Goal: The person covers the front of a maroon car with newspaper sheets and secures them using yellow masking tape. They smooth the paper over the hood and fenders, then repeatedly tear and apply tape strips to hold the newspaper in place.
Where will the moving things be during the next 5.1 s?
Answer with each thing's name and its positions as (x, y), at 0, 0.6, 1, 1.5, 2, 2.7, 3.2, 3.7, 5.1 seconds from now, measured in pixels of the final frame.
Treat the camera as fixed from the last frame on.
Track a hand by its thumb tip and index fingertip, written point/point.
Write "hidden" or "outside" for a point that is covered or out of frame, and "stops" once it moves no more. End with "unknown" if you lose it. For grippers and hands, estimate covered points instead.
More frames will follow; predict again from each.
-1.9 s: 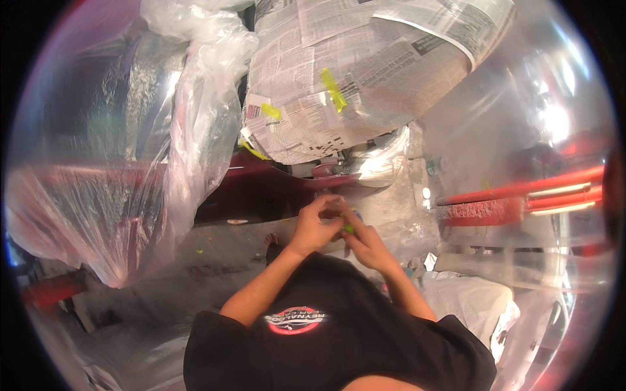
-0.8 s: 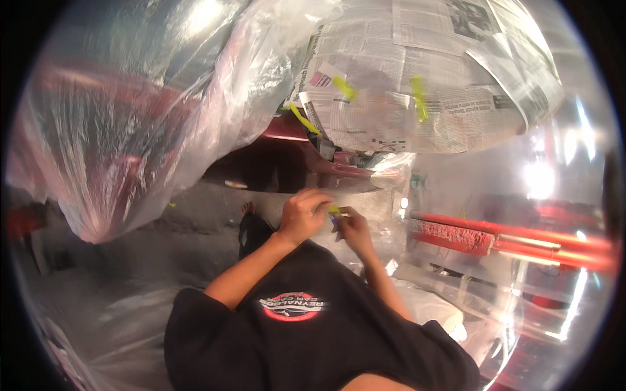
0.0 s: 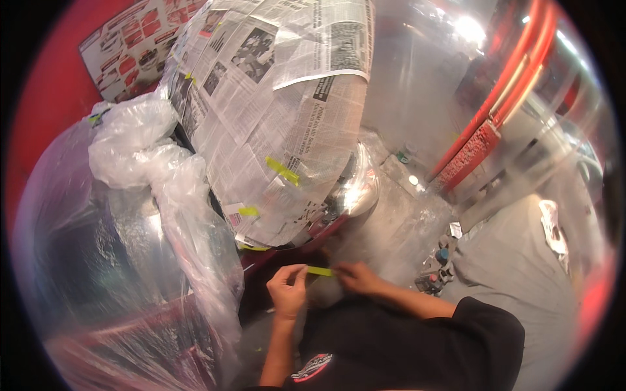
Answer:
yellow masking tape roll: hidden hidden (365, 262) (416, 88) (347, 61) stops
strip of yellow masking tape: (319, 271) (336, 238) (315, 83) (295, 97) (282, 104) (261, 91) (285, 81) (286, 89) (284, 103)
left hand: (304, 268)/(302, 266) (305, 235)/(299, 235) (279, 80)/(279, 75) (260, 91)/(292, 79) (248, 102)/(275, 89) (252, 82)/(246, 81) (287, 83)/(267, 78) (289, 91)/(265, 91) (285, 100)/(264, 99)
right hand: (336, 273)/(333, 272) (391, 251)/(390, 253) (360, 266)/(362, 260) (393, 100)/(413, 74) (337, 90)/(321, 65) (337, 87)/(321, 68) (336, 89)/(324, 64) stops

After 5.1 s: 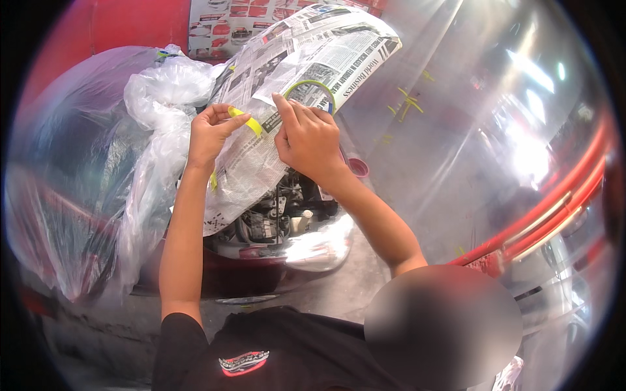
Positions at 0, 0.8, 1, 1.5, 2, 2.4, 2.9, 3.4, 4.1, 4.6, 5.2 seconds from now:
strip of yellow masking tape: (247, 121) (232, 121) (238, 126) (238, 127) (247, 127) (252, 127) (251, 130) (255, 131) (255, 131) (259, 134) (260, 135)
left hand: (246, 117)/(235, 110) (230, 118)/(221, 103) (233, 124)/(228, 104) (236, 125)/(253, 76) (254, 123)/(274, 88) (260, 124)/(273, 97) (259, 128)/(272, 99) (262, 130)/(276, 102) (261, 135)/(278, 110) (264, 135)/(274, 103) (246, 152)/(260, 131)
right hand: (286, 126)/(278, 94) (285, 126)/(279, 95) (288, 122)/(276, 95) (296, 126)/(280, 98) (299, 131)/(282, 103) (296, 130)/(287, 99) (297, 131)/(289, 100) (296, 131)/(288, 100) (295, 132)/(287, 101) (296, 131)/(285, 102) (301, 132)/(286, 106)

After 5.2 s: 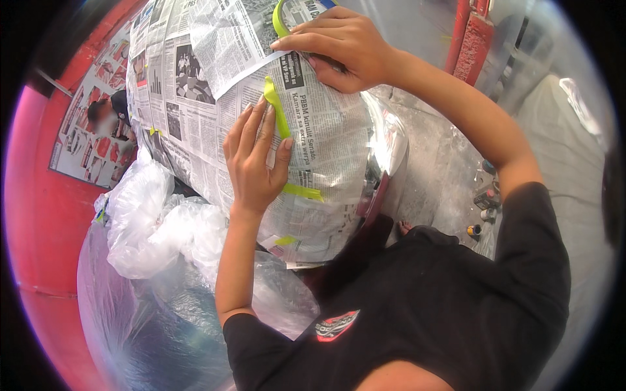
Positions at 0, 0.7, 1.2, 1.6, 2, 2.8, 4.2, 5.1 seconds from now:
yellow masking tape roll: (298, 18) (303, 15) (304, 17) (286, 16) (286, 12) (317, 5) (250, 44) (251, 46)
strip of yellow masking tape: (278, 109) (281, 120) (281, 122) (277, 111) stops
left hand: (285, 139)/(270, 108) (297, 136)/(271, 86) (310, 130)/(270, 81) (249, 103)/(216, 79) (240, 83)/(223, 67) (187, 53)/(189, 42) (243, 75)/(240, 70) (234, 75)/(229, 67)
right hand: (317, 56)/(279, 50) (317, 57)/(279, 49) (317, 61)/(279, 47) (294, 66)/(257, 43) (289, 63)/(254, 34) (312, 38)/outside (281, 88)/(242, 76) (283, 103)/(252, 81)

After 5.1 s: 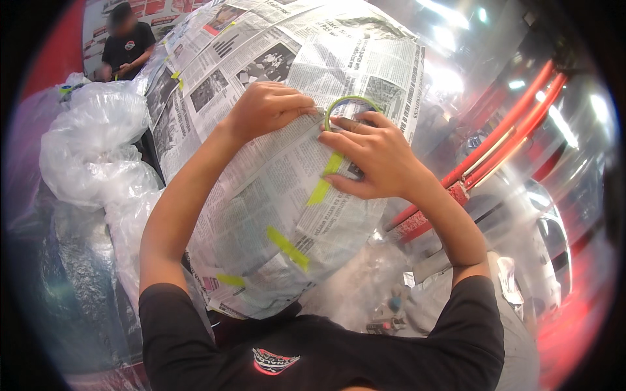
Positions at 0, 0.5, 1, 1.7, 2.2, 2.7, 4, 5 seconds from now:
yellow masking tape roll: (353, 115) (357, 98) (356, 66) (352, 68) (357, 60) (361, 56) (392, 49) (375, 299)
small torn newspaper piece: hidden (309, 93) (304, 99) (299, 86) (302, 76) (310, 63) (195, 5) (215, 378)
left hand: (304, 113)/(307, 105) (313, 116)/(322, 95) (294, 112)/(317, 102) (292, 91)/(299, 85) (295, 74)/(289, 76) (300, 53)/(292, 57) outside outside/(179, 390)
right hand: (332, 173)/(327, 137) (342, 131)/(333, 97) (335, 104)/(329, 68) (344, 104)/(325, 74) (342, 96)/(334, 54) (341, 87)/(341, 43) (366, 63)/(400, 29) (367, 320)/(359, 278)

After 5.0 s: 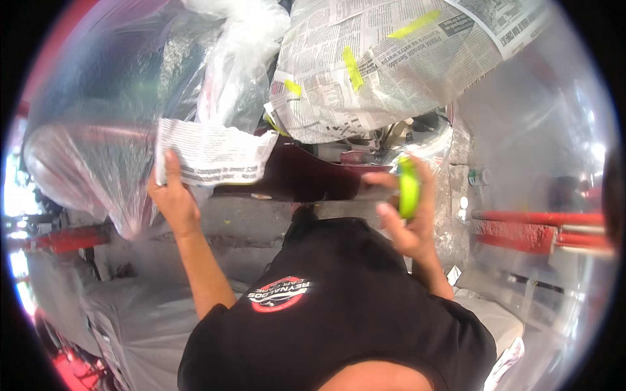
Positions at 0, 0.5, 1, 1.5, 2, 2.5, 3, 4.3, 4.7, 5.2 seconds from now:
yellow masking tape roll: (408, 189) (335, 207) (309, 213) (319, 199) (332, 195) (366, 196) (366, 197) (369, 176) (370, 182) (352, 199)
small torn newspaper piece: (213, 153) (276, 240) (280, 237) (296, 231) (299, 232) (290, 195) (324, 200) (297, 143) (311, 150) (311, 165)
left hand: (170, 150)/(177, 144) (237, 209)/(247, 216) (299, 200)/(299, 188) (305, 191)/(301, 192) (308, 192)/(307, 187) (281, 160)/(282, 148) (309, 186)/(303, 160) (255, 127)/(253, 122) (255, 131)/(254, 128) (290, 174)/(290, 162)
right hand: (383, 205)/(408, 152) (326, 225)/(321, 184) (300, 227)/(308, 176) (315, 211)/(338, 168) (330, 194)/(324, 190) (364, 187)/(361, 181) (337, 204)/(368, 181) (345, 167)/(379, 155) (344, 174)/(377, 166) (327, 193)/(360, 180)

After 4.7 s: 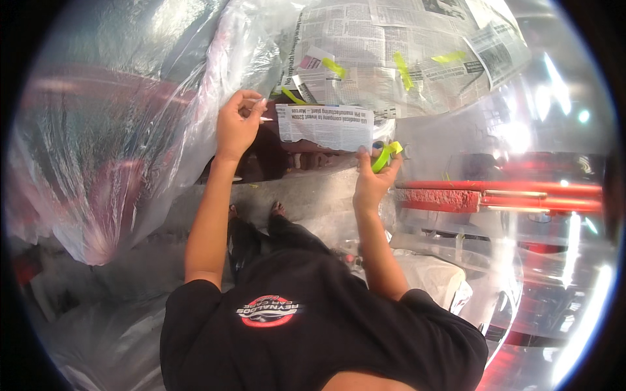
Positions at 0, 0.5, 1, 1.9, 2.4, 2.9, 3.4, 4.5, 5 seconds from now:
yellow masking tape roll: (385, 157) (381, 171) (401, 107) (404, 103) (398, 180) (419, 203) (377, 238) (401, 213) (382, 199)
small torn newspaper piece: (325, 128) (328, 142) (342, 110) (330, 106) (354, 163) (337, 171) (359, 202) (392, 194) (358, 205)
left hand: (265, 104)/(263, 100) (295, 151)/(286, 139) (308, 133)/(303, 126) (285, 140)/(288, 140) (302, 179)/(294, 156) (324, 182)/(322, 181) (358, 218)/(346, 190) (373, 227)/(386, 194) (355, 190)/(362, 161)
right hand: (364, 151)/(388, 145) (358, 167)/(385, 156) (374, 108)/(403, 87) (379, 99)/(408, 80) (378, 177)/(406, 160) (405, 196)/(422, 186) (367, 239)/(376, 225) (385, 222)/(411, 196) (359, 204)/(388, 179)

